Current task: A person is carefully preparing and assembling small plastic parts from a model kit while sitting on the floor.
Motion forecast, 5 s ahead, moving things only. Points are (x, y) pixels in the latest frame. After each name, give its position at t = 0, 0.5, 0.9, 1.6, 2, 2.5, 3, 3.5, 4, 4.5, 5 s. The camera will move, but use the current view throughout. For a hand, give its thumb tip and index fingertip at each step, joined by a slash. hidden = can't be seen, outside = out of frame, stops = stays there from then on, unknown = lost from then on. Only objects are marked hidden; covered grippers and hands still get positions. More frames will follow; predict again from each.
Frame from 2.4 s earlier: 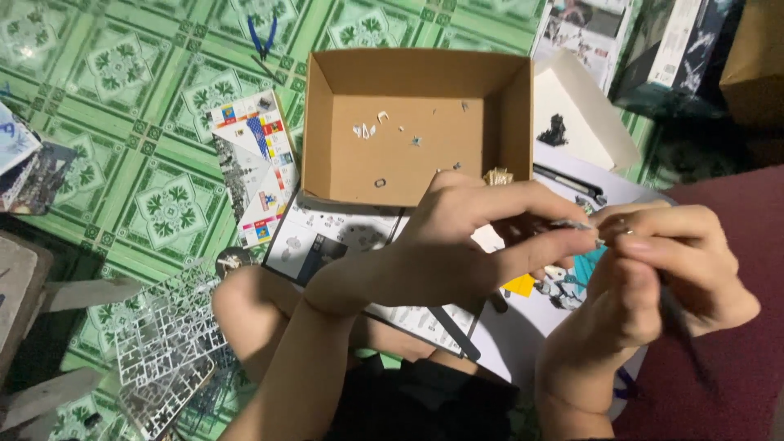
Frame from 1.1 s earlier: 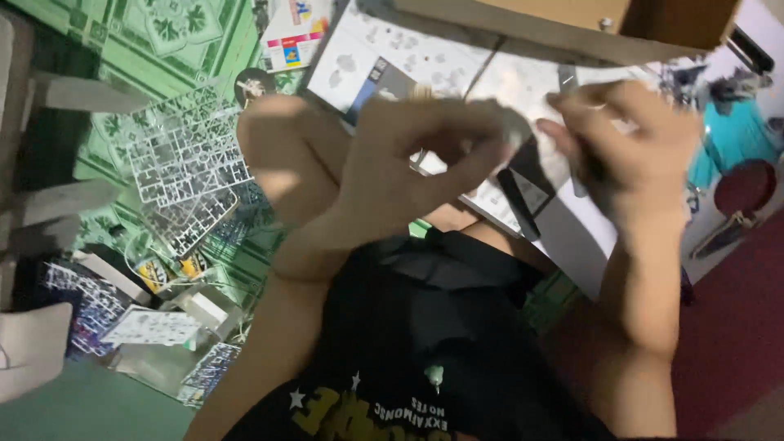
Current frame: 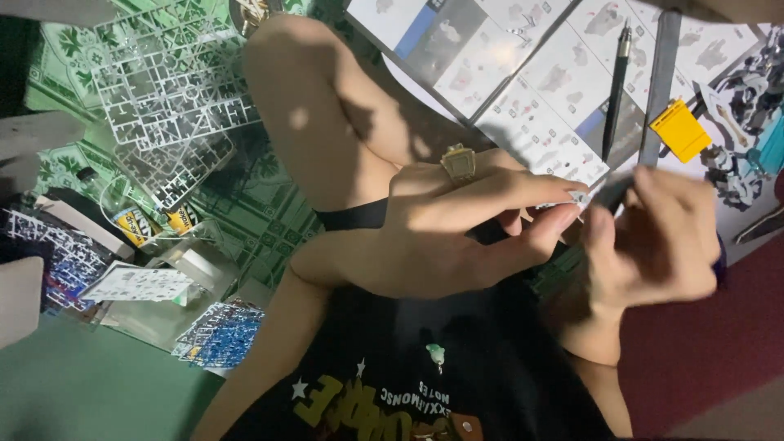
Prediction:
small gray plastic model part: (576, 198) (606, 210) (613, 206) (614, 201) (617, 198) (618, 196) (617, 196) (616, 187) (619, 192) (605, 196) (602, 203)
black foam sanding stick: (609, 198) (611, 226) (610, 223) (612, 221) (613, 239) (609, 219) (613, 213) (609, 231) (599, 226) stops
left hand: (559, 218)/(575, 193) (589, 234)/(600, 209) (594, 227)/(605, 201) (595, 233)/(607, 206) (596, 220)/(613, 199) (597, 220)/(611, 201) (597, 223)/(610, 200) (595, 211)/(622, 181) (598, 219)/(617, 184) (597, 225)/(607, 190) (593, 232)/(609, 195)
right hand: (588, 196)/(635, 166) (593, 230)/(623, 225) (591, 226)/(622, 220) (597, 223)/(633, 216) (624, 233)/(658, 216) (601, 219)/(635, 208) (610, 217)/(643, 201) (615, 233)/(673, 200) (588, 237)/(638, 212) (584, 231)/(626, 214) (584, 230)/(623, 213)

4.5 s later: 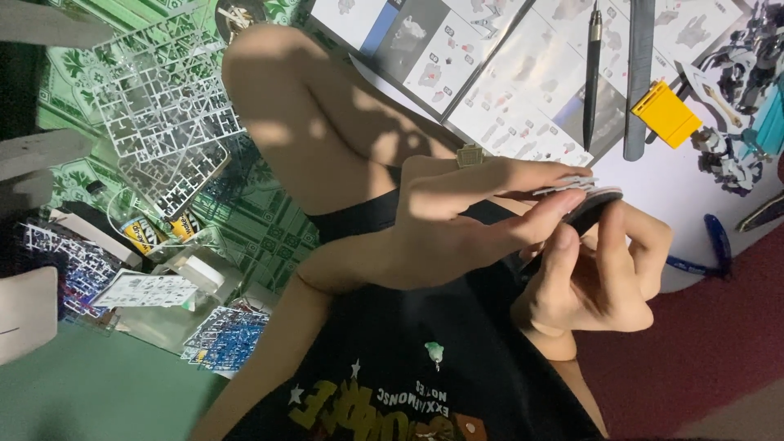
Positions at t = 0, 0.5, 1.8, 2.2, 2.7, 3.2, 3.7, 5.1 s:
small gray plastic model part: (570, 184) (567, 191) (587, 175) (592, 184) (582, 197) (574, 198) (590, 207) (579, 190)
black foam sanding stick: (581, 217) (584, 214) (593, 225) (588, 219) (582, 221) (605, 232) (594, 230) (599, 205)
left hand: (566, 214)/(568, 178) (562, 221)/(571, 183) (579, 205)/(584, 181) (584, 206)/(597, 182) (580, 214)/(593, 194) (573, 210)/(584, 197) (587, 219)/(595, 205) (571, 209)/(584, 183)
right hand: (568, 222)/(607, 202) (567, 220)/(603, 201) (605, 226)/(623, 212) (600, 214)/(615, 205) (593, 214)/(613, 204) (604, 229)/(628, 206) (592, 229)/(616, 210) (590, 195)/(634, 176)

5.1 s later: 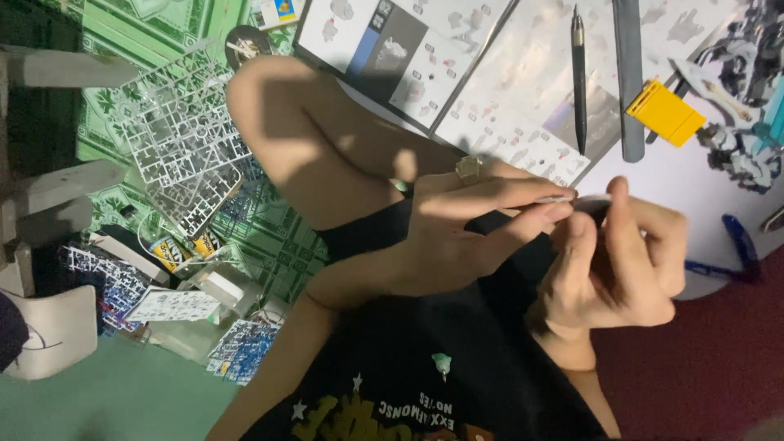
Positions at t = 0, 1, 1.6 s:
small gray plastic model part: (555, 200) (521, 177) (507, 187)
black foam sanding stick: (587, 211) (580, 151) (550, 196)
left hand: (550, 218)/(558, 192) (513, 198)/(515, 152) (510, 202)/(510, 171)
right hand: (578, 201)/(618, 181) (551, 136)/(573, 101) (547, 193)/(552, 165)

